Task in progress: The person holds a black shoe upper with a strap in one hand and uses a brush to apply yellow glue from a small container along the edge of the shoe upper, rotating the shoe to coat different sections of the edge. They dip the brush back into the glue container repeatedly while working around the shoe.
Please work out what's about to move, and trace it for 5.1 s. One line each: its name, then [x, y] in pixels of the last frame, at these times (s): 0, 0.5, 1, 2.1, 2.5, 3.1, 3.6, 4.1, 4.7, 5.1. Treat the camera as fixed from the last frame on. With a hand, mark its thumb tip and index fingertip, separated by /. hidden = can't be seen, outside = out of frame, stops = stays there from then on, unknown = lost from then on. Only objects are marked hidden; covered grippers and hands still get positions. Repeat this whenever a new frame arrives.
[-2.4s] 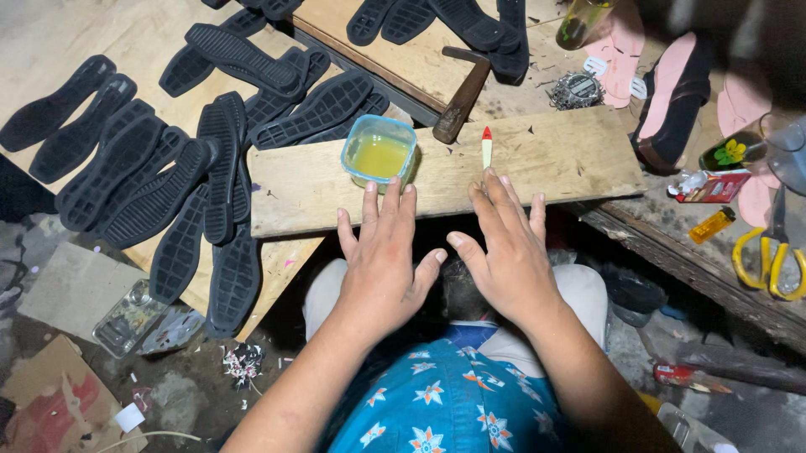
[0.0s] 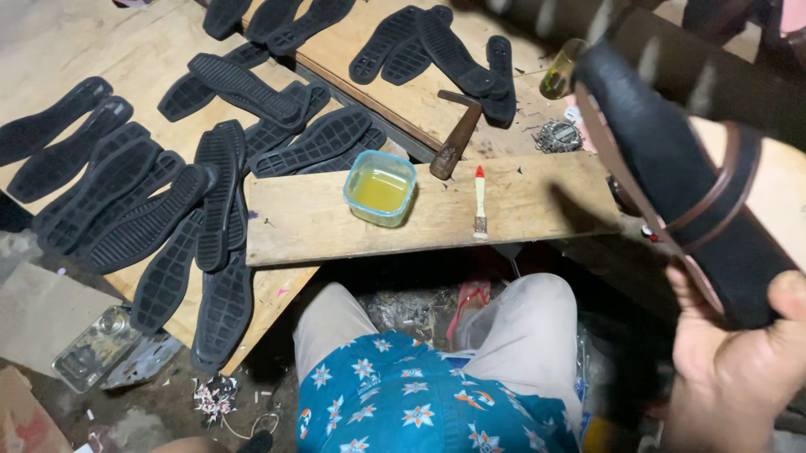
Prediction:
black shoe upper with strap on a last: [699, 189] [593, 185] [517, 185] [343, 291] [329, 300] [326, 290] [363, 291] [375, 291] stops
cream brush with red tip: [480, 201] [480, 201] hidden [484, 162] [396, 165] [425, 168] [479, 168] [438, 193] [450, 188] [450, 190]
right hand: [781, 280]/[760, 230] [678, 254]/[673, 205] [629, 241]/[577, 211] [464, 180]/[469, 178] [391, 180]/[399, 166] [419, 180]/[422, 173] [468, 168]/[460, 169] [417, 200]/[414, 192] [427, 196]/[421, 189] [428, 197]/[424, 186]

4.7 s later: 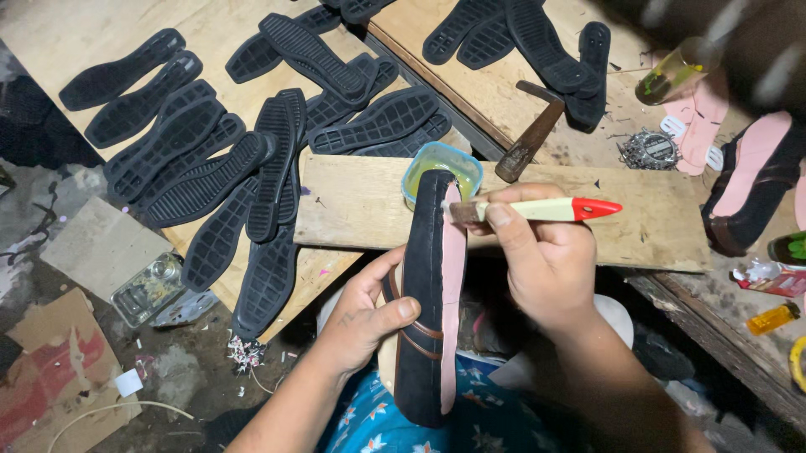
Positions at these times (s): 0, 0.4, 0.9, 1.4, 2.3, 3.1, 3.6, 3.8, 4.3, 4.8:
black shoe upper with strap on a last: [427, 298] [425, 295] [424, 297] [419, 293] [403, 297] [422, 292] [419, 292] [413, 293] stops
cream brush with red tip: [534, 210] [535, 213] [527, 231] [513, 281] [501, 175] [524, 234] [536, 206] [535, 203] [510, 204] [524, 217]
left hand: [414, 303]/[424, 250] [421, 306]/[423, 250] [422, 304]/[422, 250] [412, 299]/[413, 246] [374, 314]/[389, 259] [410, 307]/[406, 250] [408, 308]/[404, 250] [402, 306]/[397, 250] stops
right hand: [501, 212]/[495, 201] [503, 214]/[500, 199] [495, 236]/[495, 217] [479, 275]/[481, 261] [486, 181]/[489, 182] [494, 233]/[490, 228] [509, 204]/[503, 197] [509, 201]/[504, 196] [492, 201]/[491, 203] [503, 218]/[500, 202]

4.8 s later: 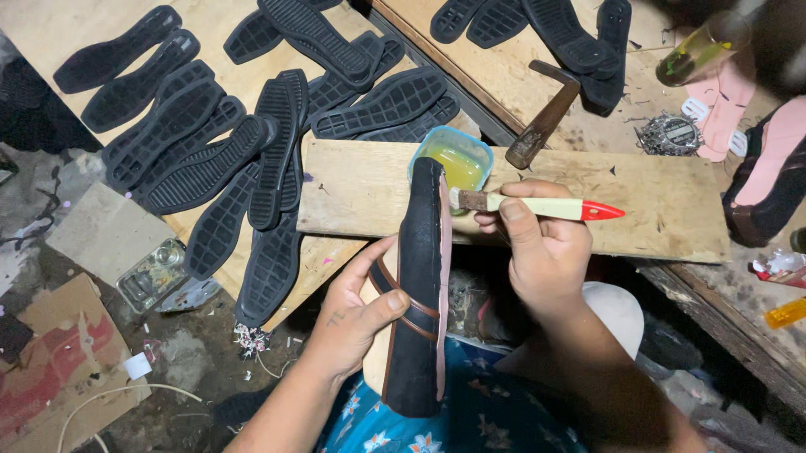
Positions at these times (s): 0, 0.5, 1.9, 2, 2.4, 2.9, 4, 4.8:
cream brush with red tip: [536, 206] [547, 216] [525, 273] [545, 263] [554, 240] [544, 245] [528, 259] [521, 287]
left hand: [406, 295]/[400, 242] [415, 304]/[410, 244] [412, 290]/[405, 235] [413, 293]/[406, 235] [424, 304]/[416, 240] [424, 299]/[411, 237] [416, 286]/[409, 236] [409, 274]/[409, 234]
right hand: [514, 207]/[511, 189] [518, 215]/[515, 200] [487, 263]/[497, 247] [505, 256]/[512, 238] [513, 236]/[524, 214] [506, 242]/[514, 220] [488, 255]/[500, 236] [484, 283]/[494, 261]

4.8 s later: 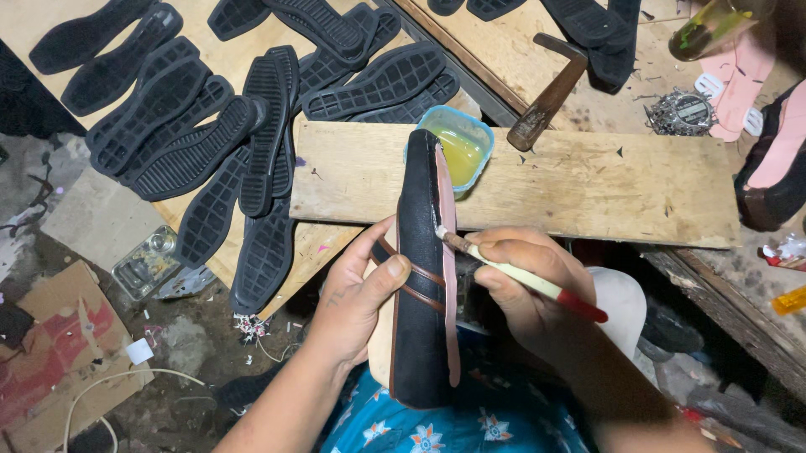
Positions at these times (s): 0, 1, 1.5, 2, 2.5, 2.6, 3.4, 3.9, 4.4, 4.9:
black shoe upper with strap on a last: [419, 268] [426, 270] [424, 272] [423, 271] [422, 267] [423, 266] [421, 260] [385, 248] [372, 246] [413, 231]
cream brush with red tip: [521, 274] [531, 252] [526, 258] [524, 263] [524, 281] [526, 289] [535, 303] [503, 145] [510, 142] [547, 223]
left hand: [404, 261]/[405, 219] [413, 263]/[413, 222] [409, 260]/[413, 222] [404, 254]/[411, 220] [402, 252]/[412, 217] [402, 252]/[411, 216] [402, 253]/[408, 213] [338, 263]/[378, 223] [321, 268]/[369, 216] [385, 247]/[388, 204]
right hand: [482, 271]/[493, 247] [494, 245]/[504, 226] [492, 251]/[495, 232] [489, 256]/[495, 239] [491, 278]/[495, 260] [492, 285]/[496, 268] [501, 299]/[501, 283] [483, 163]/[490, 151] [494, 152]/[497, 146] [520, 226]/[511, 211]

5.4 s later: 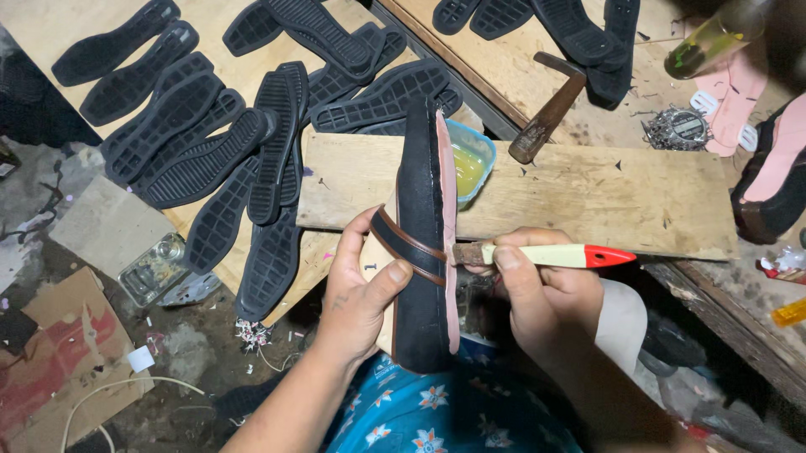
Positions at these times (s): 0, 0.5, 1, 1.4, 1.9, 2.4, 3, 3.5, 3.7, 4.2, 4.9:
black shoe upper with strap on a last: [418, 237] [413, 240] [407, 245] [405, 248] [401, 243] [409, 249] [408, 250] [407, 247] [407, 247] [405, 245] [398, 241]
cream brush with red tip: [542, 255] [527, 274] [556, 250] [519, 221] [529, 280] [529, 267] [511, 292] [506, 305] [506, 306] [506, 331] [536, 268]
left hand: [405, 266]/[389, 212] [402, 263]/[387, 219] [391, 264]/[380, 222] [390, 272]/[374, 222] [386, 261]/[374, 222] [395, 269]/[384, 225] [392, 262]/[383, 227] [388, 256]/[384, 225] [385, 253]/[385, 226] [384, 250]/[383, 223] [382, 257]/[371, 225]
right hand: [507, 255]/[503, 246] [492, 272]/[494, 254] [530, 251]/[521, 246] [505, 220]/[494, 217] [503, 283]/[503, 262] [498, 271]/[498, 254] [477, 289]/[480, 270] [469, 304]/[475, 280] [469, 306]/[476, 282] [462, 329]/[473, 300] [496, 256]/[504, 238]

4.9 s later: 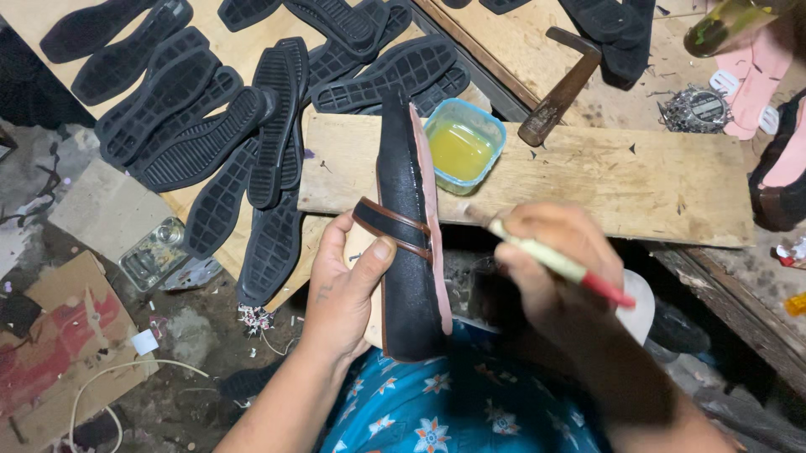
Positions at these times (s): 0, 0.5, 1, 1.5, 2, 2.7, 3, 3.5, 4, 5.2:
black shoe upper with strap on a last: [403, 226] [382, 224] [388, 223] [372, 214] [383, 220] [417, 229] [410, 221] [409, 224] [411, 222] [405, 213]
cream brush with red tip: [549, 255] [476, 137] [520, 184] [593, 151] [581, 176] [543, 245] [548, 281] [537, 294] [511, 315] [507, 316]
left hand: [386, 244]/[374, 210] [354, 251]/[354, 207] [370, 249]/[363, 204] [379, 248]/[337, 201] [366, 243]/[347, 201] [388, 246]/[388, 201] [388, 242]/[381, 194] [396, 249]/[379, 197] [390, 240]/[378, 197] [400, 246]/[367, 193]
right hand: [506, 243]/[515, 225] [463, 146]/[476, 136] [496, 192]/[497, 184] [562, 158]/[552, 146] [588, 174]/[556, 181] [512, 253]/[509, 235] [506, 286]/[507, 267] [491, 295]/[505, 268] [470, 306]/[487, 282] [464, 298]/[484, 281]

